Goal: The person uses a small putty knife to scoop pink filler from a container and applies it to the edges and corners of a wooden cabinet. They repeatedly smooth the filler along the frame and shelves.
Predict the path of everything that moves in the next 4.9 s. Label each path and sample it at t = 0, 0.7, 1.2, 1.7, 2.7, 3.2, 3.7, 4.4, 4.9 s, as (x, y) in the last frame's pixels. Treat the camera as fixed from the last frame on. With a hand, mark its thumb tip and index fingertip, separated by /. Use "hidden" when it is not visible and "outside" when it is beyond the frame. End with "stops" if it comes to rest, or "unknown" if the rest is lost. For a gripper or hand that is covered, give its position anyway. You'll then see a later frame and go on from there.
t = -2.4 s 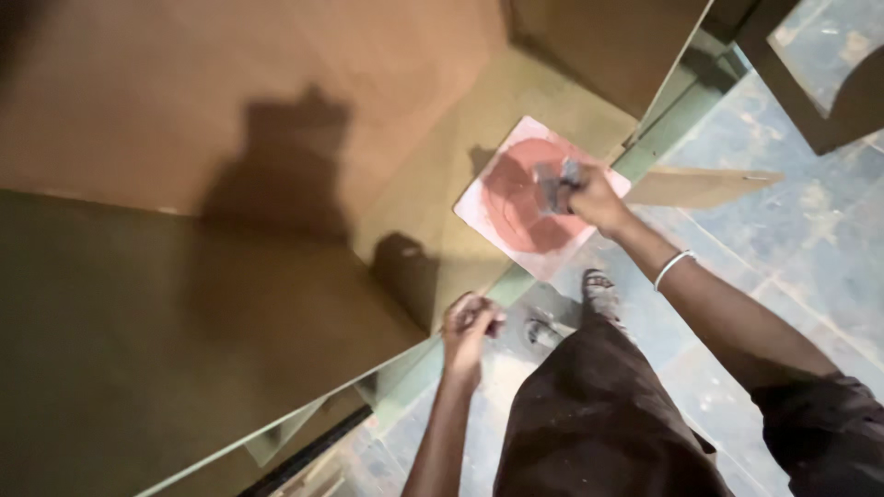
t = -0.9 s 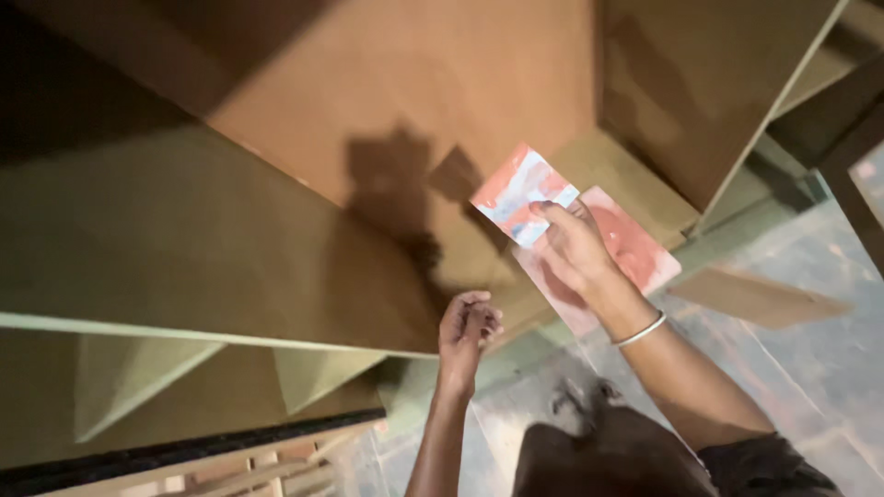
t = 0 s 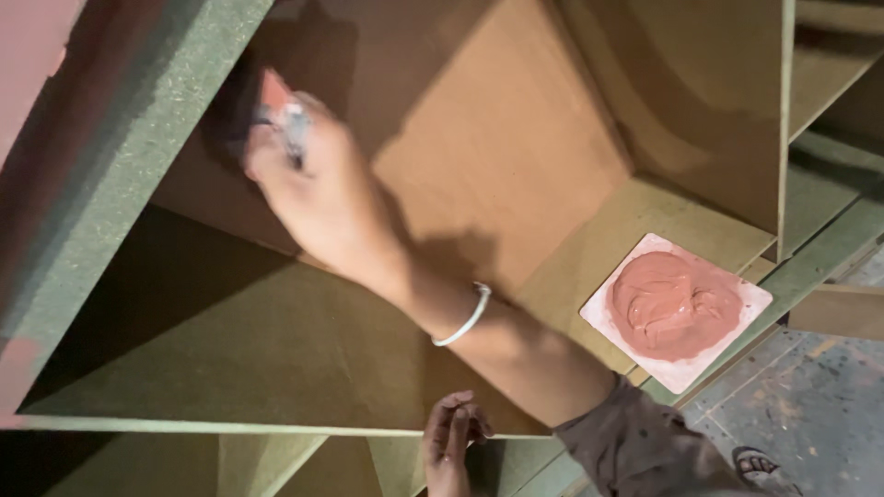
small flat metal putty knife: (283, 117) (275, 151) (281, 151) (221, 257) outside outside outside hidden outside
left hand: (461, 412)/(467, 398) (463, 445)/(471, 432) (467, 448)/(473, 434) (463, 480)/(471, 463) outside outside outside outside outside
right hand: (277, 121)/(267, 80) (285, 165)/(274, 107) (263, 171)/(258, 145) (236, 269)/(225, 222) unknown

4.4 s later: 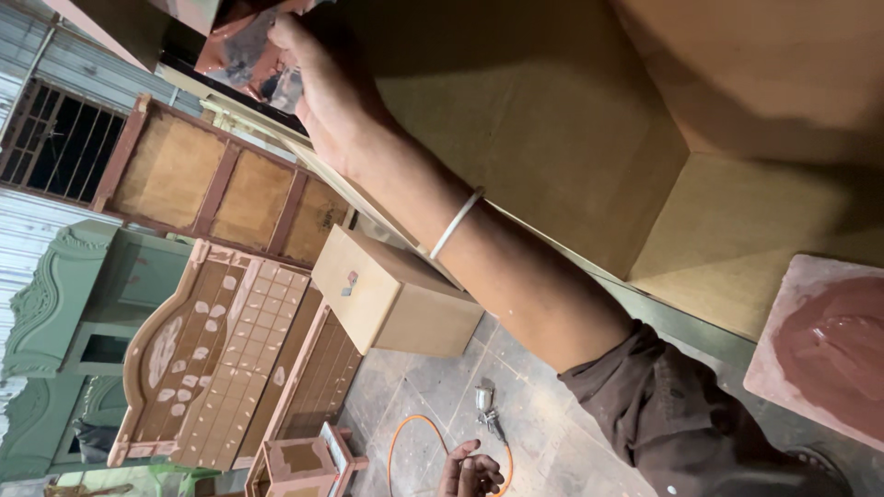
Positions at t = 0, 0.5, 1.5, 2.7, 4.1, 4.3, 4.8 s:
small flat metal putty knife: (256, 52) (317, 71) (287, 54) (343, 18) outside (596, 9) (635, 206)
left hand: (468, 455)/(474, 438) (475, 442)/(481, 426) (490, 444)/(495, 429) (506, 427)/(511, 414) (534, 408)/(541, 395) (563, 382)/(573, 371) (614, 251)/(625, 241)
right hand: (276, 29)/(264, 33) (332, 45)/(313, 53) (319, 27)/(284, 41) outside outside (646, 25)/outside (686, 223)/(665, 209)

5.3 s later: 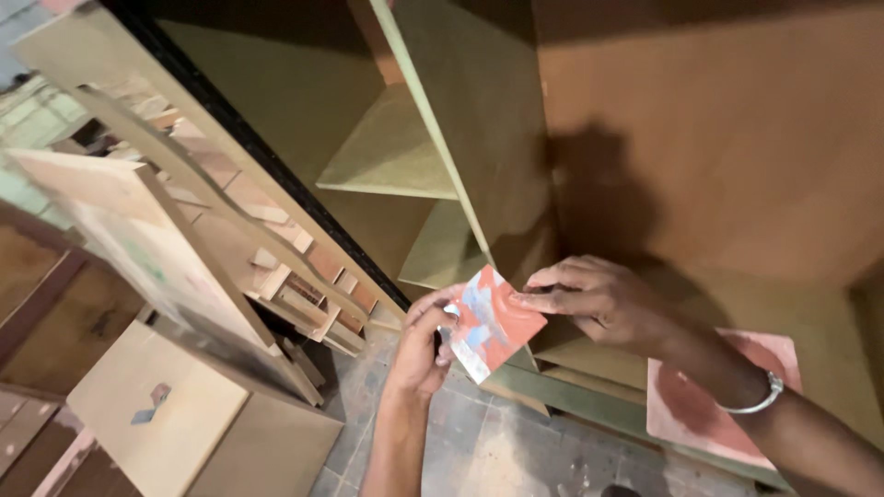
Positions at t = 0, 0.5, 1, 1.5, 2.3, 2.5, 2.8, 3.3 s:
small flat metal putty knife: (489, 322) (373, 268) (325, 297) (324, 307) (317, 360) (285, 337) (345, 325) (535, 347)
left hand: (452, 319)/(472, 293) (335, 276)/(358, 243) (288, 307)/(314, 270) (289, 315)/(316, 280) (283, 336)/(318, 292) (277, 330)/(307, 281) (314, 324)/(348, 273) (499, 323)/(538, 303)
right hand: (572, 308)/(518, 302) (362, 88)/(363, 34) (278, 49)/(266, 14) (291, 54)/(269, 8) (340, 258)/(269, 281) (375, 240)/(302, 243) (323, 84)/(287, 13) (639, 345)/(576, 300)

